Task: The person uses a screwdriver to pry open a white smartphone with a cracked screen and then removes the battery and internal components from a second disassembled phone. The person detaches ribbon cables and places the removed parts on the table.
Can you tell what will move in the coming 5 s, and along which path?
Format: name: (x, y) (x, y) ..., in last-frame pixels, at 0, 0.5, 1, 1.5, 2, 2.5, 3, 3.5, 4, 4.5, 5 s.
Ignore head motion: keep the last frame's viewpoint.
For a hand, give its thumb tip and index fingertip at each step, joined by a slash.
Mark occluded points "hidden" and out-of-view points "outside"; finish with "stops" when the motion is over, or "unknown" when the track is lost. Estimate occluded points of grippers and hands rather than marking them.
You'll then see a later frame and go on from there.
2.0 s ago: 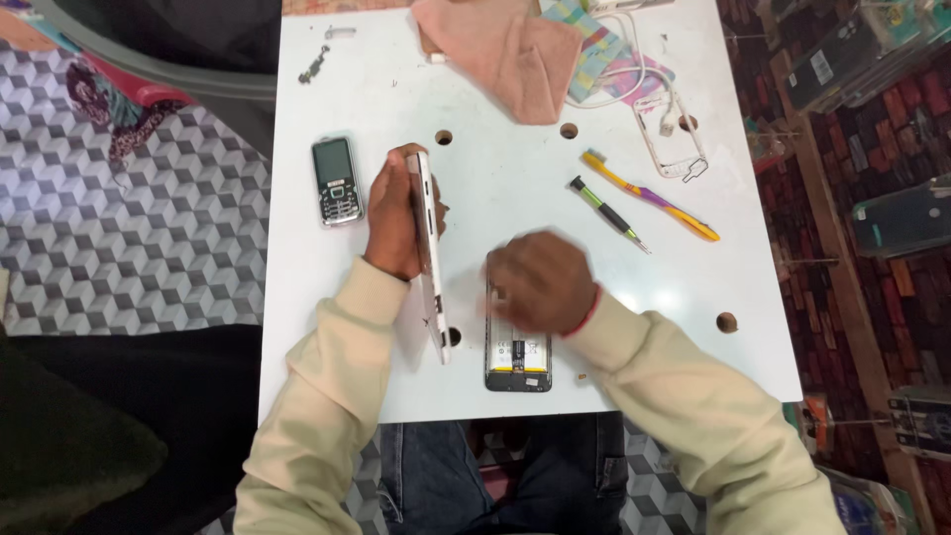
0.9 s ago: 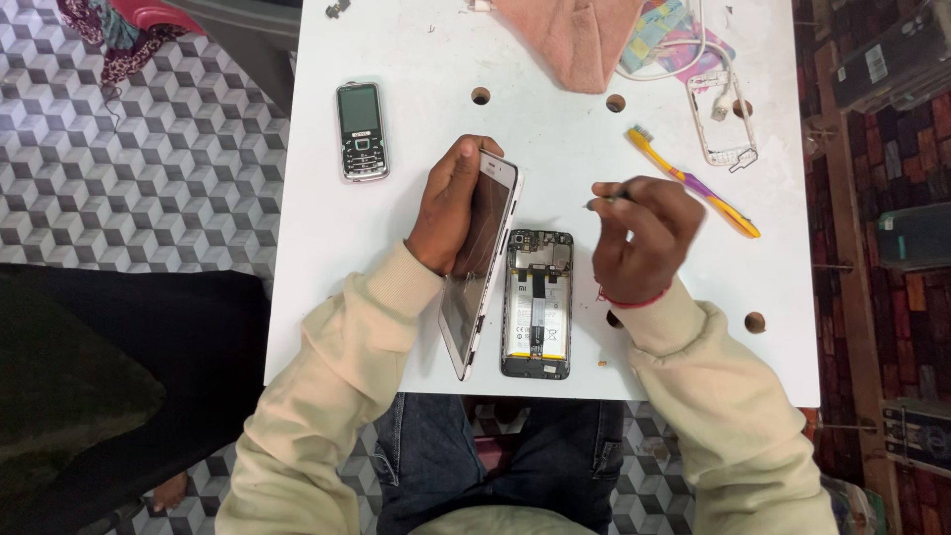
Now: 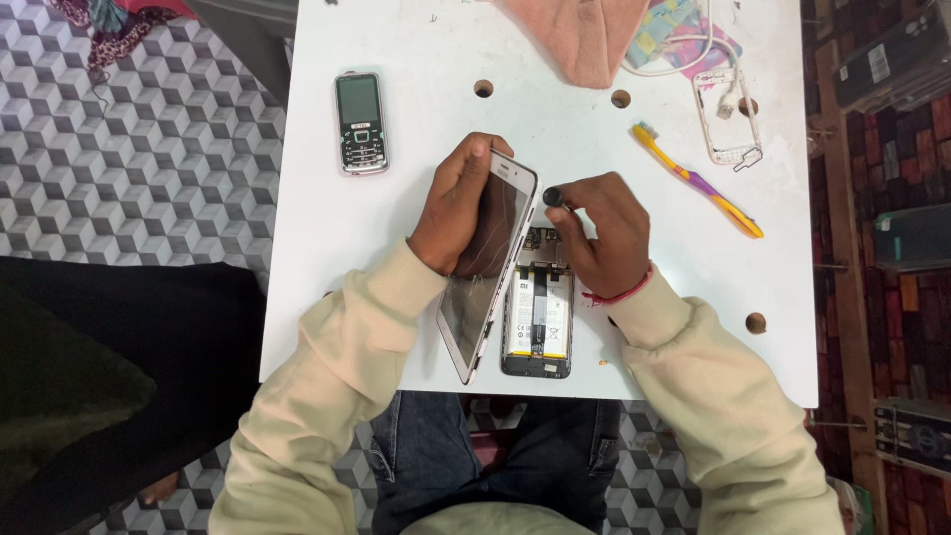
white Samsung device with cracked screen: (487, 265) (487, 266) (486, 270) (488, 279) stops
green and black screwdriver: (562, 201) (580, 202) (595, 195) (644, 261) (663, 246) (666, 250) (661, 252) (658, 252) (648, 254) (654, 249) (654, 245)
left hand: (478, 141)/(508, 164) (479, 144)/(509, 167) (480, 149)/(510, 170) (513, 177)/(525, 187) (520, 180)/(530, 194) (521, 183)/(530, 194) (519, 186)/(527, 194) stops
right hand: (552, 206)/(561, 197) (573, 200)/(589, 188) (581, 192)/(574, 184) (610, 260)/(640, 236) (629, 268)/(655, 231) (631, 277)/(656, 236) (620, 276)/(646, 237) (619, 276)/(643, 236) (610, 280)/(634, 240) (617, 274)/(640, 235) (616, 271)/(636, 233)

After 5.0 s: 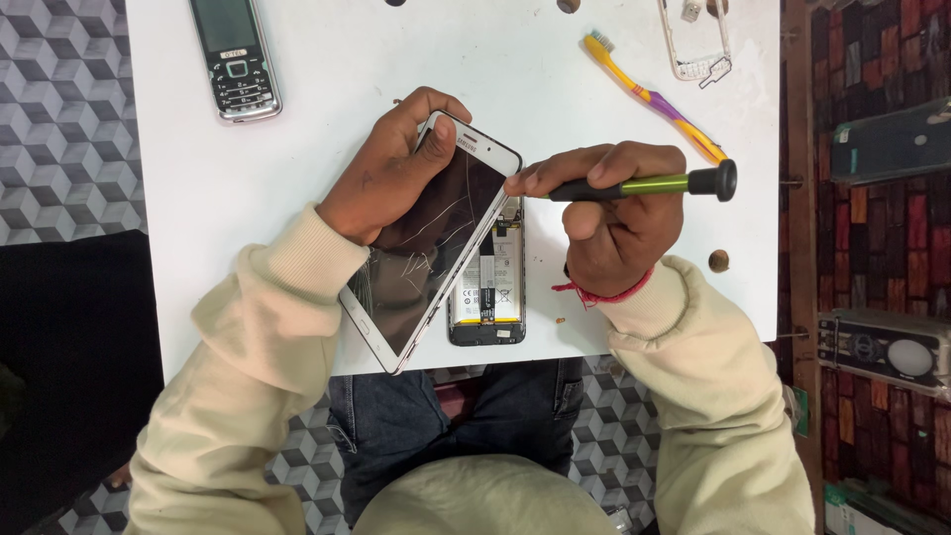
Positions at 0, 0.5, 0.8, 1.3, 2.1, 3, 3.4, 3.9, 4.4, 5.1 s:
green and black screwdriver: (624, 187) (621, 190) (615, 193) (622, 180) (621, 181) (614, 188) (615, 188) (609, 191) (618, 161) (615, 161)
left hand: (452, 123)/(465, 129) (452, 124)/(465, 129) (455, 126)/(465, 130) (446, 122)/(465, 131) (448, 130)/(465, 136) (433, 121)/(464, 135) (357, 80)/(459, 129) (347, 77)/(452, 132) (360, 81)/(456, 132) (367, 89)/(457, 132)
right hand: (580, 226)/(601, 174) (575, 228)/(597, 176) (569, 235)/(593, 179) (576, 221)/(595, 168) (572, 227)/(593, 170) (564, 232)/(590, 176) (565, 233)/(589, 172) (560, 232)/(589, 171) (587, 199)/(597, 147) (580, 207)/(590, 153)

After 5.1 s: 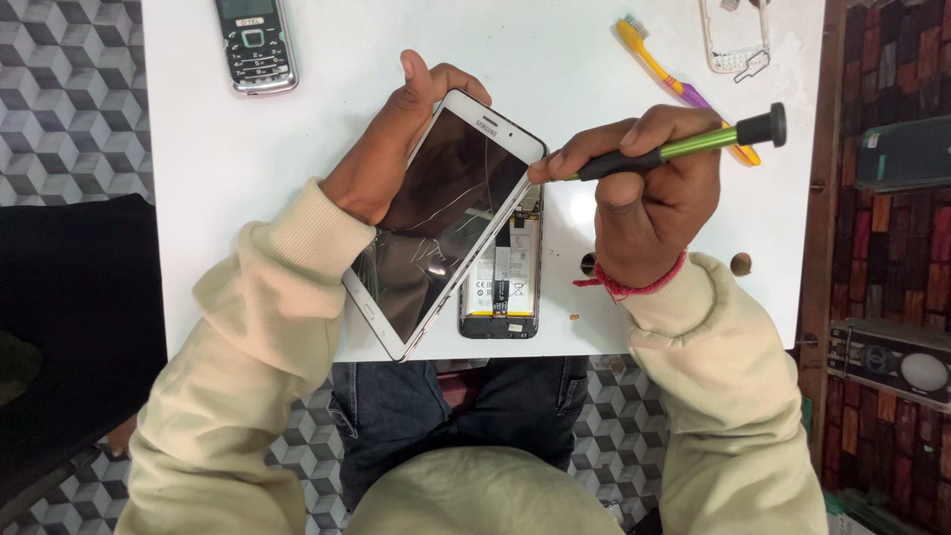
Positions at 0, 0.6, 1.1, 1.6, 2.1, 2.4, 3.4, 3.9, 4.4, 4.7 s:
left hand: (402, 58)/(487, 112) (412, 55)/(490, 112) (424, 61)/(492, 111) (424, 60)/(491, 114) (425, 59)/(490, 109) (423, 57)/(488, 110) (425, 61)/(485, 113) (428, 61)/(483, 112) (438, 42)/(498, 103) (441, 63)/(486, 106)
right hand: (621, 198)/(632, 142) (616, 197)/(630, 147) (626, 189)/(632, 145) (616, 197)/(630, 148) (608, 205)/(626, 153) (610, 207)/(629, 152) (609, 203)/(627, 151) stops

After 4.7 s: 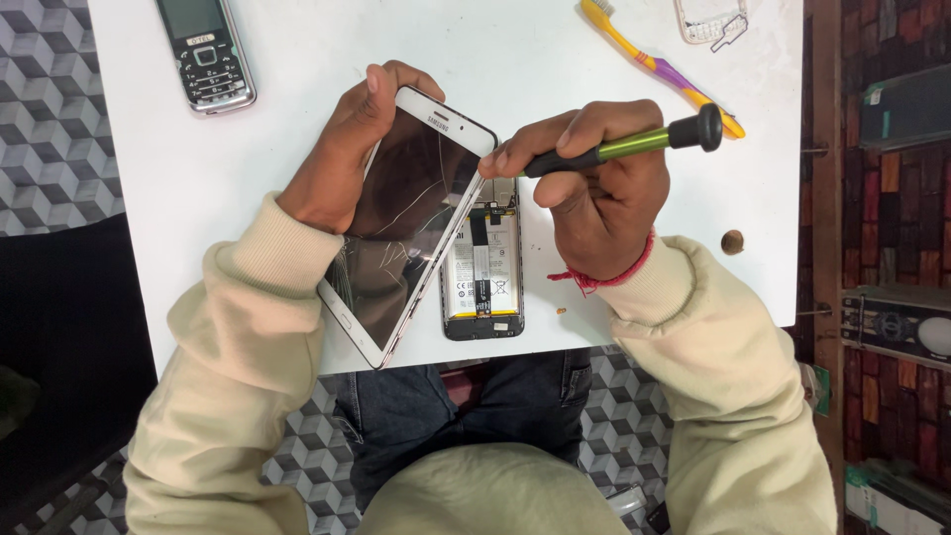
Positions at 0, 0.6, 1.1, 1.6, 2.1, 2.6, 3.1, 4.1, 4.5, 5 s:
white Samsung device with cracked screen: (407, 227) (405, 226) (408, 226) (420, 205) (444, 157) (414, 154) (365, 104) (325, 88) (341, 98) (380, 151)
green and black screwdriver: (603, 152) (602, 157) (592, 193) (558, 220) (512, 205) (502, 165) (504, 277) (551, 215) (540, 299) (534, 190)
opened black phone with exposed battery: (481, 259) (481, 259) (481, 259) (481, 259) (481, 259) (481, 259) (481, 259) (515, 207) (533, 184) (543, 154)
left hand: (374, 65)/(438, 104) (371, 71)/(435, 106) (380, 70)/(435, 107) (403, 101)/(407, 62) (377, 50)/(371, 3) (402, 146)/(381, 5) (308, 64)/(329, 27) (206, 74)/outside (232, 103)/outside (346, 85)/(298, 28)
right hand: (551, 200)/(573, 143) (543, 208)/(572, 148) (525, 229)/(558, 177) (497, 200)/(520, 164) (460, 180)/(465, 151) (478, 160)/(466, 137) (445, 309)/(448, 266) (505, 245)/(518, 198) (500, 288)/(498, 273) (516, 177)/(498, 161)

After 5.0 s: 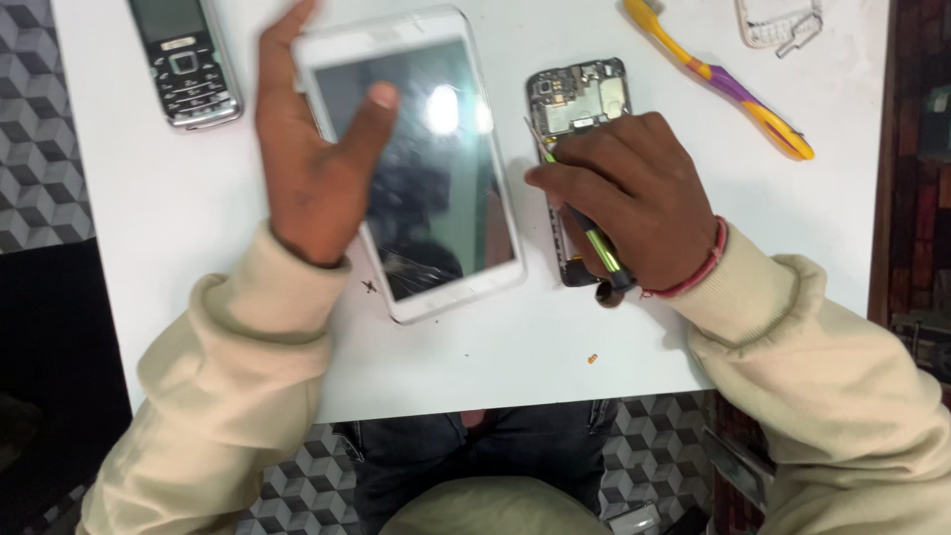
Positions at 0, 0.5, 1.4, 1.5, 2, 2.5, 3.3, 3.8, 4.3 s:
white Samsung device with cracked screen: (413, 166) (463, 246) (469, 280) stops
green and black screwdriver: (580, 213) (587, 288) (569, 218) (565, 217) (581, 208) (596, 189) (621, 221) (613, 194) (604, 201)
left hand: (380, 95)/(325, 28) (436, 157)/(390, 152) (403, 171)/(426, 158) (405, 172)/(427, 159) (407, 166)/(430, 151) (408, 166)/(431, 149) (414, 142)/(420, 136) (430, 141)/(435, 142) (431, 140)/(435, 142)
right hand: (558, 197)/(543, 181) (519, 284)/(530, 245) (538, 219)/(547, 179) (542, 215)/(546, 191) (541, 231)/(561, 192) (577, 202)/(582, 176) (602, 232)/(616, 235) (594, 207)/(604, 188) (586, 215)/(602, 203)

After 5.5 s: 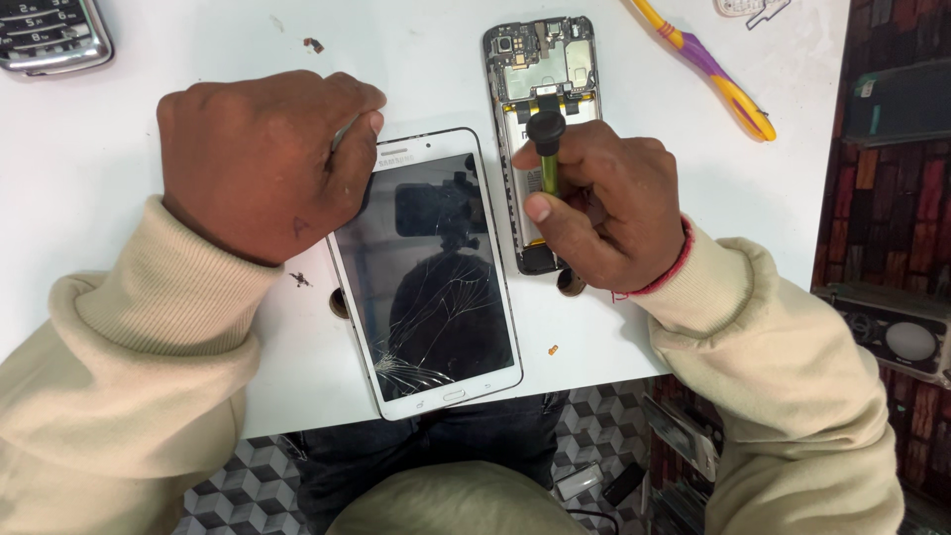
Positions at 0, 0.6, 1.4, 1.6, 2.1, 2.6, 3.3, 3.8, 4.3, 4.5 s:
white Samsung device with cracked screen: (423, 272) (423, 272) (423, 272) (423, 272) (423, 272) (423, 272) (244, 175) (168, 160) stops
green and black screwdriver: (548, 174) (569, 182) (587, 210) (578, 214) (584, 211) (591, 130) (716, 31) (676, 25) (665, 16) (649, 24)
opened black phone with exposed battery: (548, 144) (548, 144) (548, 144) (548, 144) (559, 161) stops
black and silver keypad phone: (42, 15) (42, 15) (42, 15) (42, 15) (42, 15) (42, 15) (42, 15) outside outside outside
left hand: (368, 111)/(368, 115) (422, 181)/(375, 108) (374, 112)/(336, 78) (372, 108)/(337, 81) (365, 113)/(333, 92) (460, 240)/(436, 178) (400, 249)/(397, 249) (209, 27)/outside (242, 1)/outside (375, 121)/(362, 72)
right hand: (532, 195)/(532, 167) (543, 200)/(579, 116) (564, 224)/(603, 169) (562, 225)/(590, 174) (566, 211)/(576, 179) (560, 144)/(601, 80) (722, 14)/outside (662, 12)/outside (639, 24)/outside (625, 25)/outside

